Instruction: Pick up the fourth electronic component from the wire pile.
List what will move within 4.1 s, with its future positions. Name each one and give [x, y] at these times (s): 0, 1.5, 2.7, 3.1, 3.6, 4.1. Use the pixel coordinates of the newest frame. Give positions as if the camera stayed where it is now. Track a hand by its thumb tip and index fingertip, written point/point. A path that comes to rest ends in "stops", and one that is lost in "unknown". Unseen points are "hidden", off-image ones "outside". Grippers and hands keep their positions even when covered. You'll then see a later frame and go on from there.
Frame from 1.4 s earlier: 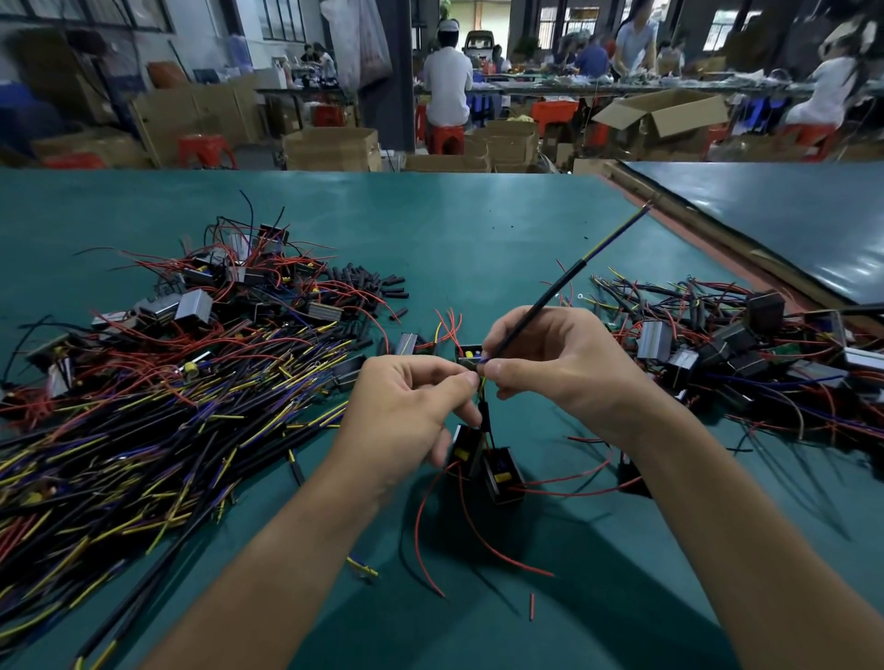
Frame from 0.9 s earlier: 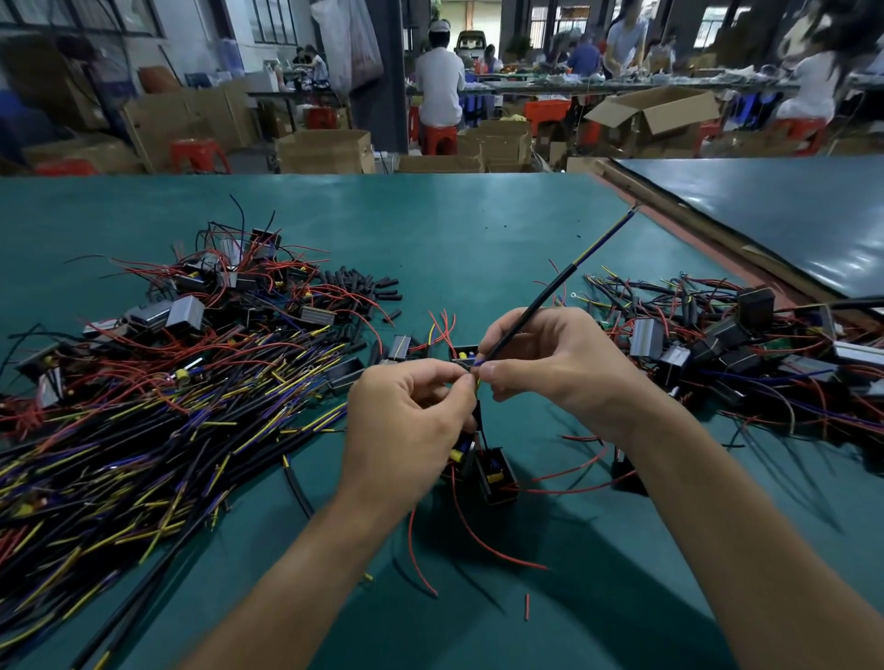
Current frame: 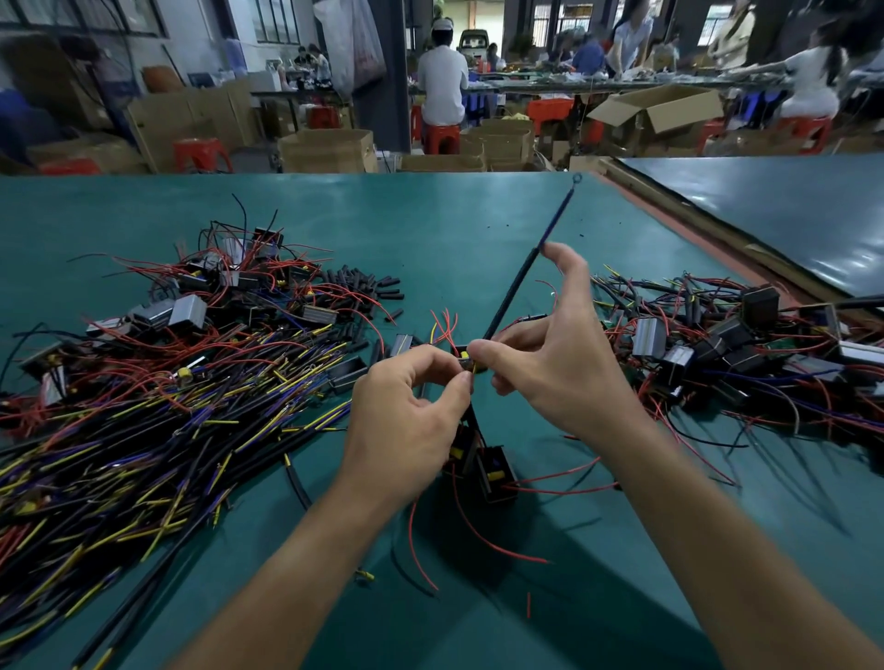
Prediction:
black-sleeved cable with yellow and purple wires: [517, 283] hidden [546, 415] [545, 416] [553, 430] [559, 434]
left hand: [467, 374]/[464, 388] [482, 393]/[477, 400] [468, 385]/[469, 396] [468, 390]/[470, 400] [479, 400]/[479, 404] [480, 400]/[480, 400]
right hand: [474, 348]/[532, 249] [482, 396]/[492, 402] [479, 385]/[480, 386] [477, 376]/[480, 390] [486, 402]/[494, 408] [488, 398]/[486, 407]

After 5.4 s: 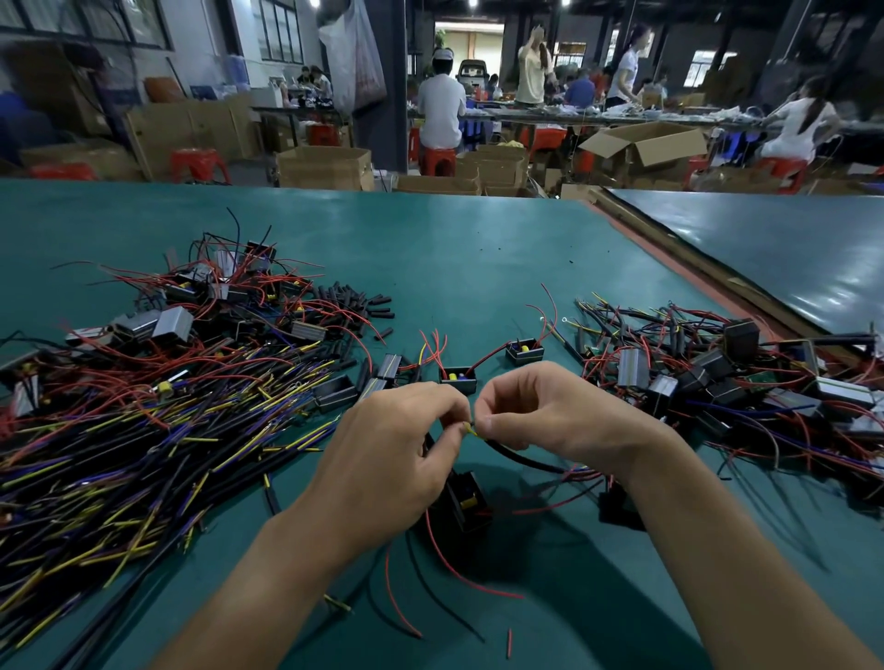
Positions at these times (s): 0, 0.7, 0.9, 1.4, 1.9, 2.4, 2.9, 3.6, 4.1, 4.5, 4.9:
black-sleeved cable with yellow and purple wires: [541, 466] [490, 425] [484, 391] [482, 366] [492, 355] [506, 327] [502, 335] [508, 336] [511, 338] [505, 337] [495, 361]
left hand: [467, 429]/[467, 429] [453, 412]/[459, 415] [464, 415]/[468, 420] [456, 420]/[467, 406] [431, 432]/[431, 418] [444, 443]/[441, 408] [457, 424]/[450, 420] [446, 410]/[460, 408] [446, 402]/[450, 404] [440, 400]/[440, 410] [441, 403]/[447, 415]
right hand: [470, 428]/[483, 435] [463, 403]/[484, 462] [467, 395]/[471, 417] [456, 378]/[460, 399] [452, 387]/[474, 405] [457, 364]/[474, 389] [455, 366]/[472, 391] [455, 367]/[459, 382] [452, 365]/[458, 379] [448, 358]/[467, 399] [451, 403]/[457, 407]

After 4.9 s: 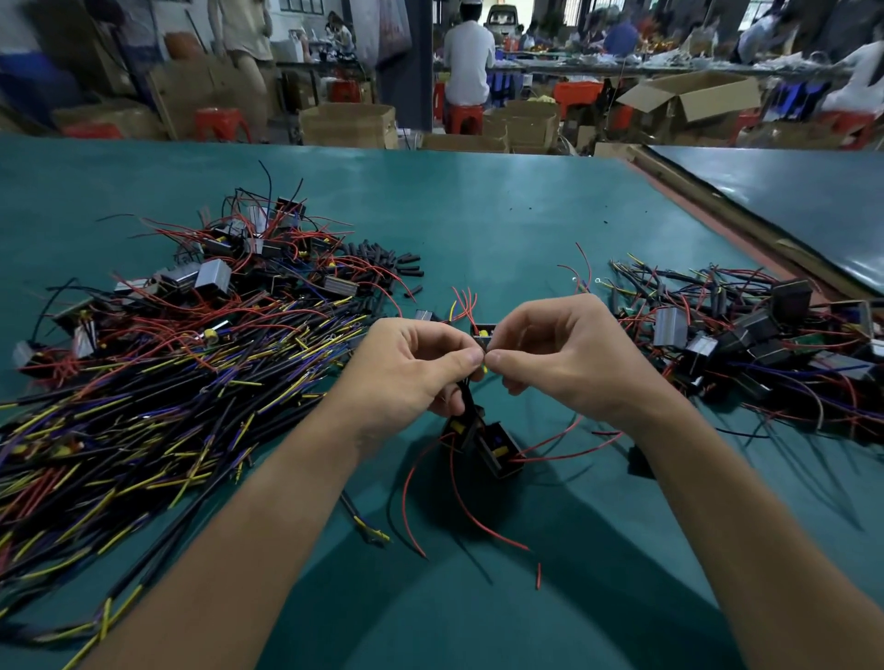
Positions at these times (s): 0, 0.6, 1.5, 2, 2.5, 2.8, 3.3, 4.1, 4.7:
black-sleeved cable with yellow and purple wires: [532, 314] [516, 349] [505, 308] [519, 304] [503, 284] [518, 290] [513, 299] [530, 298] [533, 271]
pair of black electronic modules with red wires: [481, 439] [480, 440] [471, 435] [476, 438] [477, 439] [477, 451] [477, 454] stops
left hand: [476, 355]/[483, 365] [472, 351]/[478, 362] [471, 346]/[481, 355] [467, 348]/[474, 353] [467, 347]/[473, 362] [472, 348]/[470, 356] [473, 339]/[474, 354] [481, 372]/[480, 382] [477, 375]/[478, 382]
right hand: [486, 355]/[492, 358] [477, 366]/[480, 366] [478, 346]/[492, 337] [476, 347]/[483, 341] [478, 359]/[481, 340] [478, 363]/[495, 345] [480, 361]/[515, 320] [485, 373]/[487, 352] [479, 351]/[485, 347]

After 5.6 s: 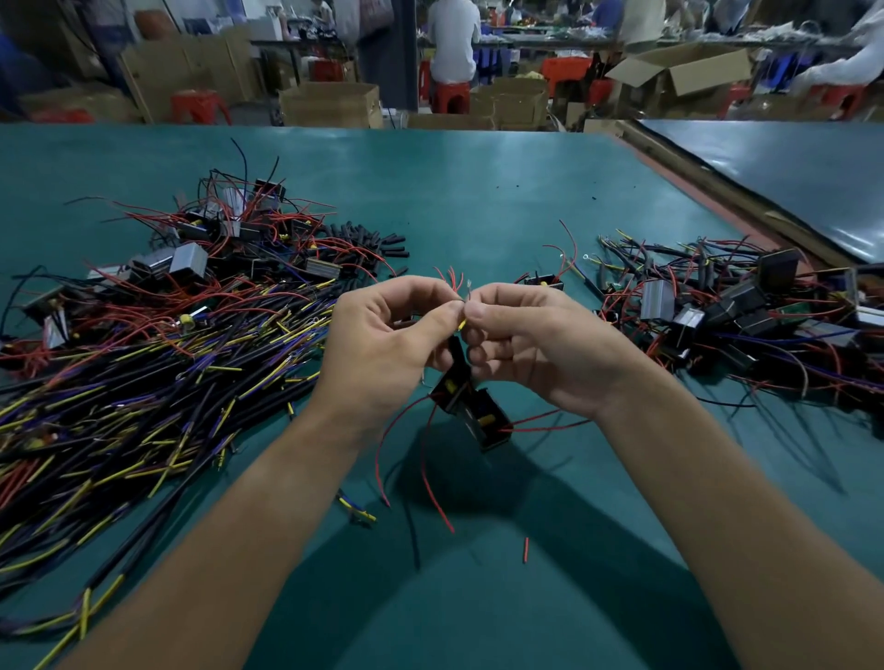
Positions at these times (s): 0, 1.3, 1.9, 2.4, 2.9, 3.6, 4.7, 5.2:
black-sleeved cable with yellow and purple wires: hidden [543, 264] [557, 252] [557, 248] [557, 254] [554, 263] [538, 270] [535, 271]
pair of black electronic modules with red wires: [471, 406] [453, 419] [454, 418] [454, 419] stops
left hand: [456, 306]/[461, 312] [474, 343]/[472, 352] [448, 347]/[443, 323] [464, 342]/[471, 341] [477, 337]/[484, 344] [469, 335]/[476, 346] [473, 358]/[483, 366] [470, 358]/[481, 368]
right hand: [465, 314]/[467, 318] [476, 322]/[476, 311] [485, 313]/[480, 288] [481, 320]/[478, 297] [481, 329]/[478, 310] [482, 344]/[484, 342] [475, 345]/[480, 348] [475, 347]/[476, 349]

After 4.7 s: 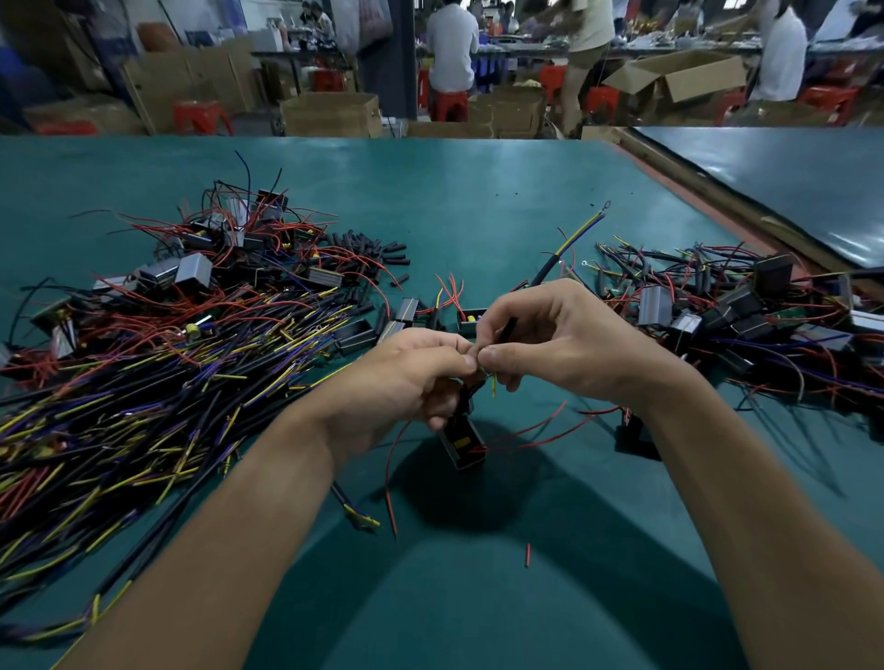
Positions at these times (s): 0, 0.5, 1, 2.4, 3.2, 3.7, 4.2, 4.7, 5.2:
black-sleeved cable with yellow and purple wires: [537, 279] [534, 280] [538, 284] [543, 292] [539, 279] [523, 277] [427, 237] [360, 230] [371, 224]
pair of black electronic modules with red wires: [459, 430] [457, 433] [457, 434] [457, 429] [455, 428] [454, 428] [448, 416] stops
left hand: [474, 365]/[484, 373] [472, 365]/[482, 375] [479, 374]/[481, 384] [484, 360]/[482, 370] [470, 345]/[474, 359] [487, 351]/[489, 367] [453, 316]/[448, 322] [434, 303]/[424, 302] [434, 307]/[426, 294]
right hand: [477, 352]/[482, 356] [476, 354]/[478, 356] [477, 368]/[485, 365] [487, 368]/[492, 372] [480, 342]/[479, 341] [493, 301]/[470, 270] [488, 337]/[471, 336] [424, 370]/[429, 373] [427, 338]/[439, 352]

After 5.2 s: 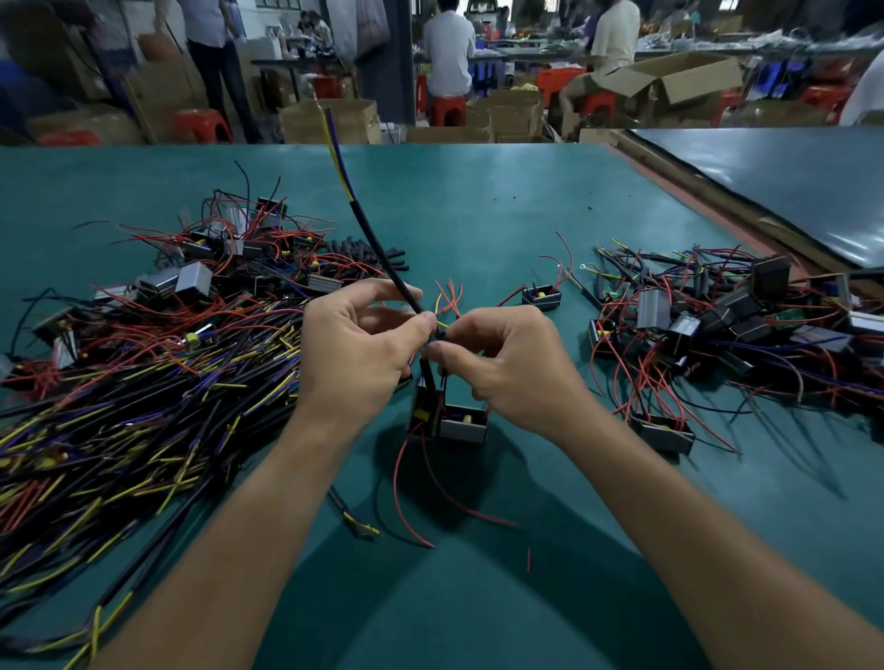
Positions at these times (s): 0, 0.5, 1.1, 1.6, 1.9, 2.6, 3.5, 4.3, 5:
black-sleeved cable with yellow and purple wires: [369, 232] [357, 230] [369, 235] [369, 235] [386, 237] [357, 239] [470, 227] [492, 227] [487, 220]
pair of black electronic modules with red wires: [447, 416] [453, 414] [466, 405] [473, 406] [471, 407] [471, 412] [471, 414] [467, 415] [463, 413]
left hand: [432, 313]/[424, 301] [429, 305]/[431, 296] [429, 298]/[440, 318] [426, 297]/[435, 325] [433, 302]/[444, 325] [405, 280]/[424, 313] [459, 378]/[459, 375] [468, 353]/[476, 347] [468, 338]/[479, 332]
right hand: [426, 344]/[438, 358] [434, 333]/[444, 349] [439, 329]/[441, 325] [450, 331]/[440, 322] [445, 333]/[435, 326] [444, 334]/[442, 332] [466, 326]/[477, 326] [463, 321]/[481, 327] [473, 309]/[471, 313]

